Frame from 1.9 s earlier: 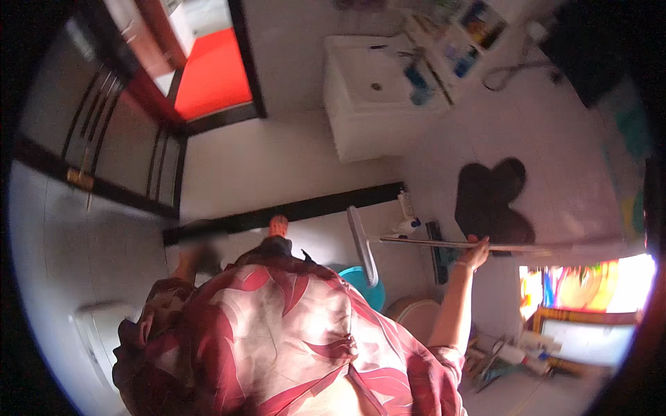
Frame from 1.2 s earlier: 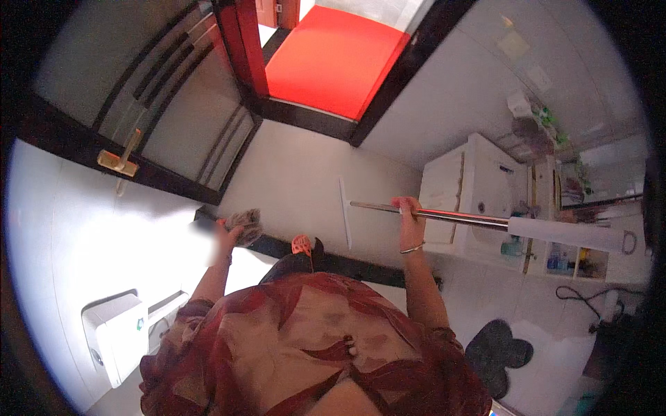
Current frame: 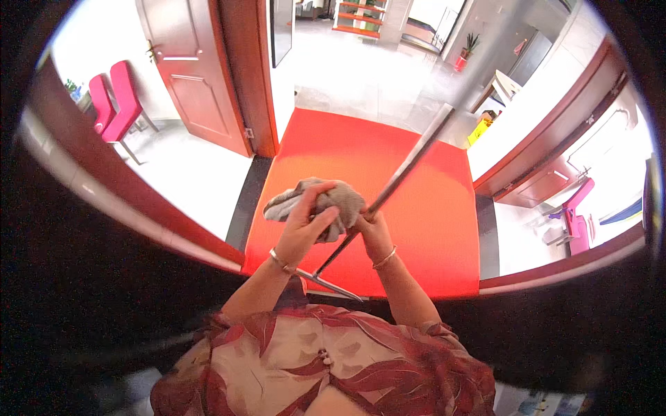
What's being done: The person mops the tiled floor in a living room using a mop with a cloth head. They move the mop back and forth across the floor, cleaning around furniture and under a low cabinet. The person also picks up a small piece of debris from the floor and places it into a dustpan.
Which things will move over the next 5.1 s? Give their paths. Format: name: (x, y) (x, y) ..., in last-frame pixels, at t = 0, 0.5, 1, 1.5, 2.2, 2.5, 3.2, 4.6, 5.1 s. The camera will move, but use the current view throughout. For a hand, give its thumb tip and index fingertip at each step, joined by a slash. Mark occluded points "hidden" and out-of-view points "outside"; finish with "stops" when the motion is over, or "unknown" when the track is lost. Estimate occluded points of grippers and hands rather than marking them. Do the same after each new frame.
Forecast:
long-handled metal squeegee mop: (380, 200) (424, 101) (424, 56) (419, 22) (375, 1) outside (332, 4) outside outside
gray cleaning cloth: (325, 206) (398, 89) (377, 39) (401, 35) (373, 16) (356, 7) outside outside (239, 1)
left hand: (333, 214)/(335, 192) (392, 78)/(397, 72) (347, 19)/(348, 13) (383, 48)/(382, 52) (373, 18)/(373, 19) (359, 4)/(359, 5) outside outside unknown
right hand: (353, 214)/(347, 218) (412, 96)/(409, 98) (422, 48)/(422, 51) (419, 18)/(419, 20) (370, 5)/(370, 6) (354, 1)/(356, 2) (341, 18)/(343, 19) outside outside

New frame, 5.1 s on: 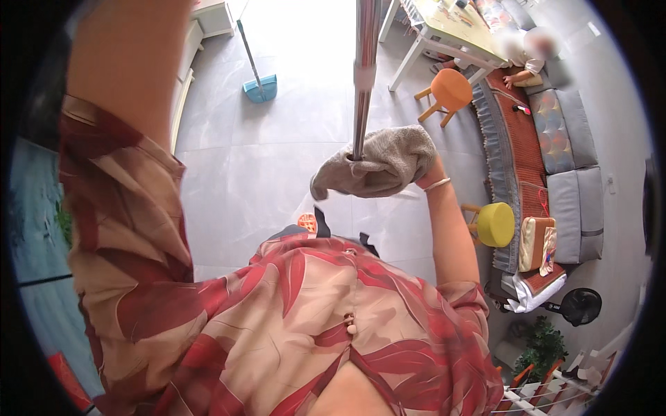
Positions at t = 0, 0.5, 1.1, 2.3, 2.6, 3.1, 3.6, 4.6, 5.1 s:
long-handled metal squeegee mop: (402, 127) outside outside outside outside outside stops
gray cleaning cloth: (377, 163) (373, 11) outside outside outside outside outside outside outside
right hand: (414, 142)/(403, 137) (378, 21)/(381, 18) outside outside outside outside outside outside outside

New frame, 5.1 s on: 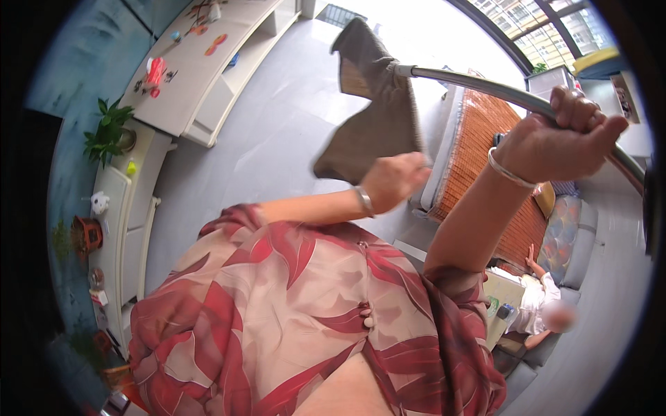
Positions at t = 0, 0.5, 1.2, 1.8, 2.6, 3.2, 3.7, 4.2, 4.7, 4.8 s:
long-handled metal squeegee mop: (494, 89) (466, 89) (479, 74) outside outside outside (363, 7) (363, 35) (364, 54) (364, 45)
gray cleaning cloth: (377, 109) (339, 88) (395, 63) (410, 15) outside outside outside (332, 8) (329, 20) (330, 16)
left hand: (428, 178)/(420, 173) (324, 109)/(317, 115) (305, 51)/(302, 51) (330, 18)/(329, 22) outside outside (361, 8)/(363, 14) (325, 9)/(327, 10) stops
right hand: (625, 126)/(586, 144) (605, 112)/(575, 136) (552, 68)/(547, 90) outside outside outside outside/(414, 5) (393, 44)/(396, 49) (389, 65)/(394, 69) (394, 58)/(397, 60)

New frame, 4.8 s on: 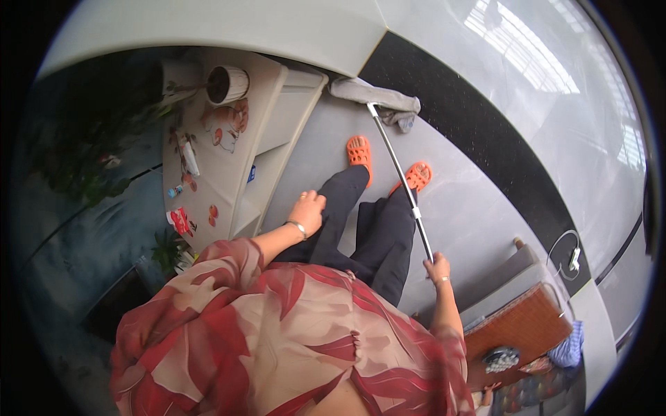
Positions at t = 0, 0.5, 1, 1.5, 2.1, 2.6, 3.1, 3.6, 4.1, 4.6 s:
long-handled metal squeegee mop: (411, 198) (407, 195) (384, 158) (358, 121) (342, 96) (345, 111) (432, 182) (375, 151) (415, 206) (410, 215)
gray cleaning cloth: (377, 100) (356, 100) (340, 94) (299, 86) hidden hidden (360, 136) (352, 115) (353, 148) (361, 165)
left hand: (319, 211)/(323, 206) (430, 215)/(432, 219) (414, 169)/(414, 171) (368, 109)/(368, 110) (340, 102)/(345, 82) (354, 109)/(349, 104) (465, 214)/(464, 209) (404, 176)/(406, 174) (458, 240)/(461, 239) (447, 236)/(452, 234)
right hand: (423, 265)/(433, 258) (437, 330)/(451, 314) (443, 299)/(459, 281) (467, 267)/(473, 258) (414, 177)/(423, 169) (422, 208)/(438, 206) (509, 336)/(519, 328) (450, 292)/(457, 283) (483, 381)/(490, 368) (464, 368)/(479, 352)

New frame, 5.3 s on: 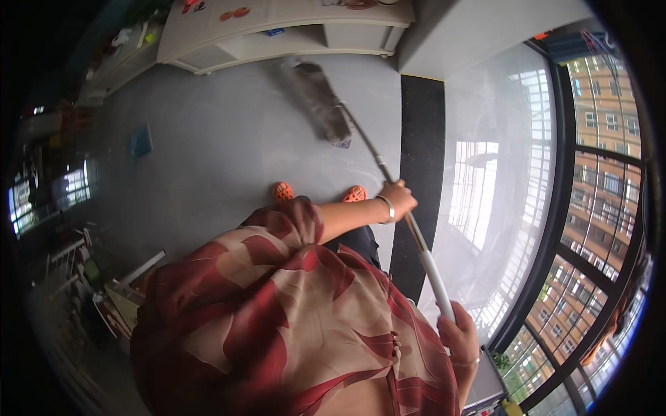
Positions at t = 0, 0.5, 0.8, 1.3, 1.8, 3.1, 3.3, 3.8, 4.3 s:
long-handled metal squeegee mop: (389, 179) (375, 189) (330, 166) (246, 170) (171, 182) (254, 111) (276, 99) (297, 77) (283, 78)
gray cleaning cloth: (323, 101) (379, 132) (363, 134) (268, 132) (170, 139) (306, 64) (325, 61) hidden hidden
left hand: (401, 209)/(405, 209) (382, 213)/(380, 218) (289, 213)/(296, 210) (198, 244)/(206, 236) (141, 274)/(141, 254) (199, 182)/(200, 181) (232, 168)/(231, 169) (273, 114)/(272, 114) (264, 117)/(263, 120)
right hand: (441, 318)/(438, 307) (354, 245)/(354, 250) (329, 213)/(330, 193) (254, 191)/(254, 187) (184, 203)/(187, 197) (233, 137)/(233, 137) (257, 123)/(259, 123) (301, 72)/(300, 71) (286, 74)/(285, 74)

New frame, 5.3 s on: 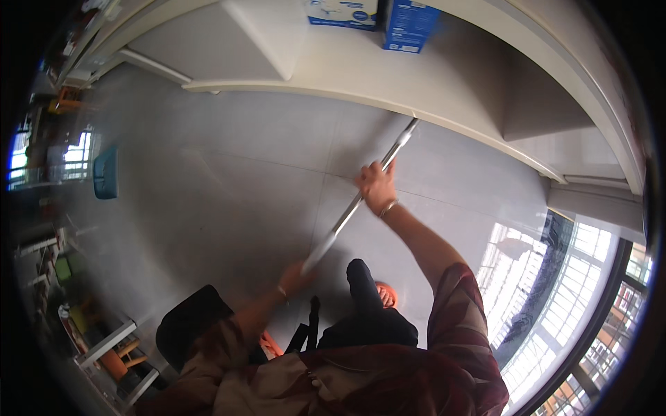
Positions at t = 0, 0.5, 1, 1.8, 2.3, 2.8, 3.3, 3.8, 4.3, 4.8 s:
long-handled metal squeegee mop: (387, 161) (420, 174) (395, 171) (352, 148) (296, 186) (301, 224) (269, 209) (265, 173) (258, 164) (270, 184)
gray cleaning cloth: hidden hidden hidden hidden (396, 126) (395, 145) (327, 130) (330, 130) hidden hidden
left hand: (318, 275)/(312, 272) (339, 249)/(330, 243) (328, 300)/(322, 300) (261, 222)/(258, 213) (222, 296)/(218, 294) (227, 338)/(226, 334) (227, 324)/(227, 321) (242, 284)/(243, 279) (237, 240)/(239, 241) (278, 296)/(280, 292)
right hand: (366, 184)/(365, 183) (409, 174)/(408, 172) (369, 212)/(368, 210) (361, 143)/(363, 139) (278, 219)/(278, 216) (285, 243)/(285, 238) (262, 219)/(259, 212) (281, 148)/(281, 147) (287, 139)/(277, 132) (272, 193)/(271, 192)

